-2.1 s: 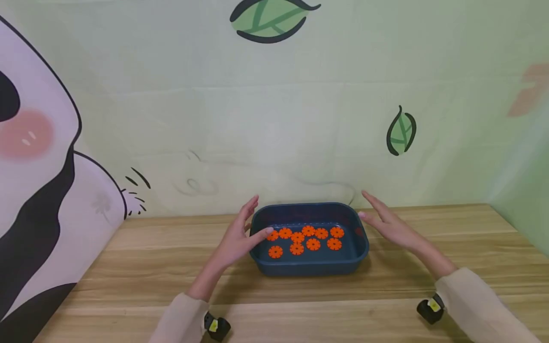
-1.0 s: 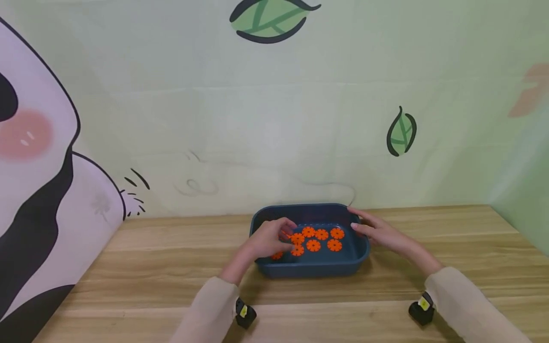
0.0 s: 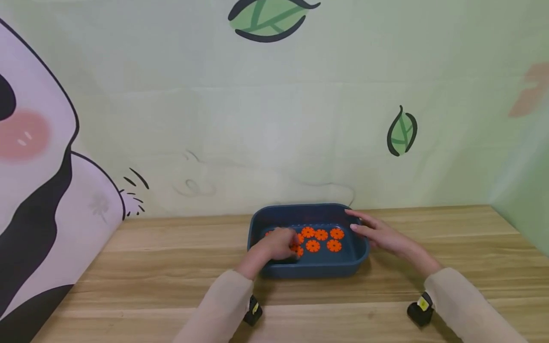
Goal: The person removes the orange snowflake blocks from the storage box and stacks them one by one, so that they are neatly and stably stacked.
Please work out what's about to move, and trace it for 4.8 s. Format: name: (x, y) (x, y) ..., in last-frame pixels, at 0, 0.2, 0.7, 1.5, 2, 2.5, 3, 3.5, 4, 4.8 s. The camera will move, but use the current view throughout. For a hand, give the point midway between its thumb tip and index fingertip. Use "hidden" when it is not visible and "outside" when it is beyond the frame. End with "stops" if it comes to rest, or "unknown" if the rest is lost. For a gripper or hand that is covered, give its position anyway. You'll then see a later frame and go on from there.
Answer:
orange snowflake block: (298, 252) (299, 252) (296, 244) (287, 237) (282, 251) (281, 277) (287, 294) (291, 301) stops
left hand: (294, 244) (293, 245) (298, 242) (289, 233) (285, 246) (284, 271) (289, 286) (291, 295) stops

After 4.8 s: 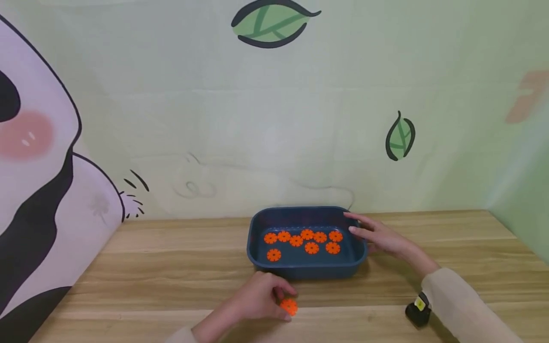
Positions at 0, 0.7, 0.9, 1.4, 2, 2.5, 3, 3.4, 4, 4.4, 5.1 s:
orange snowflake block: (311, 248) (311, 248) (311, 248) (311, 248) (311, 248) (311, 248) (313, 252) (313, 255) (309, 254) (306, 249) (293, 242)
left hand: (289, 297) (288, 270) (292, 257) (300, 241) (308, 238) (309, 242) (310, 246) (310, 248) (308, 251) (308, 245) (297, 239)

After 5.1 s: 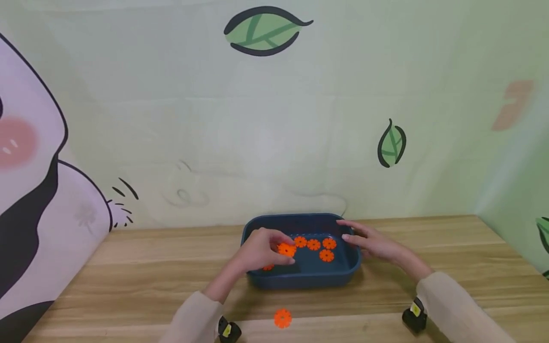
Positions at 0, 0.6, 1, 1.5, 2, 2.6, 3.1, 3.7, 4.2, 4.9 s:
orange snowflake block: (287, 250) (272, 266) (269, 286) (274, 301) (282, 310) (283, 313) stops
left hand: (290, 246) (277, 259) (274, 280) (280, 293) (286, 304) (287, 308) (285, 307) (283, 296) (273, 267) (274, 241)

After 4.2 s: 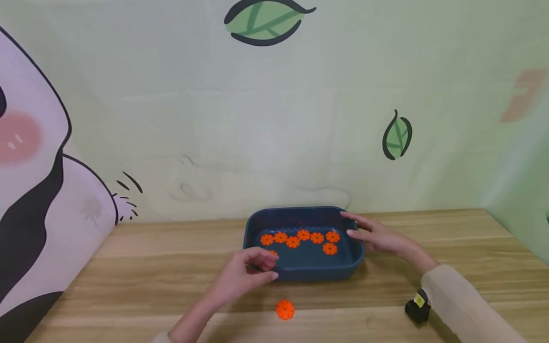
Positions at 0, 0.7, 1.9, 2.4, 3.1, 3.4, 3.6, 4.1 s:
left hand: (275, 261) (277, 235) (273, 249) (274, 253) (279, 247) (280, 245) (280, 244) (279, 252)

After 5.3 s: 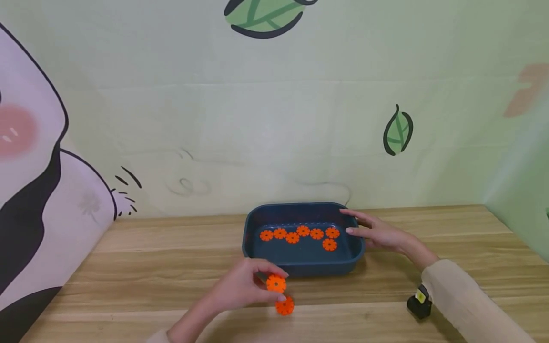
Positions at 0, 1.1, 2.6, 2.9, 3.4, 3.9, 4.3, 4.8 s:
orange snowflake block: (276, 284) (286, 302) stops
left hand: (283, 279) (290, 297) (288, 291) (284, 277) (281, 247) (282, 227) (284, 222) (282, 229)

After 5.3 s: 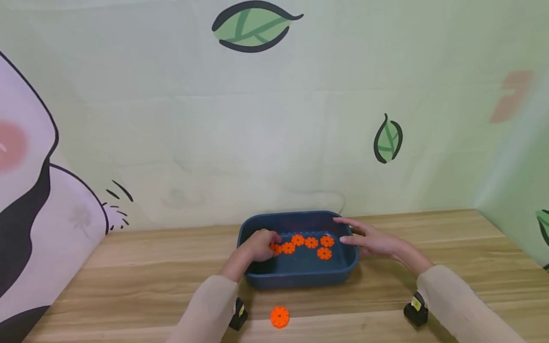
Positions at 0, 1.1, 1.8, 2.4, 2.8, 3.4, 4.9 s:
orange snowflake block: (276, 249) (277, 247) (276, 243) (265, 271) (267, 292) (277, 313) (279, 316)
left hand: (275, 242) (279, 245) (282, 240) (273, 264) (274, 283) (282, 305) (283, 306)

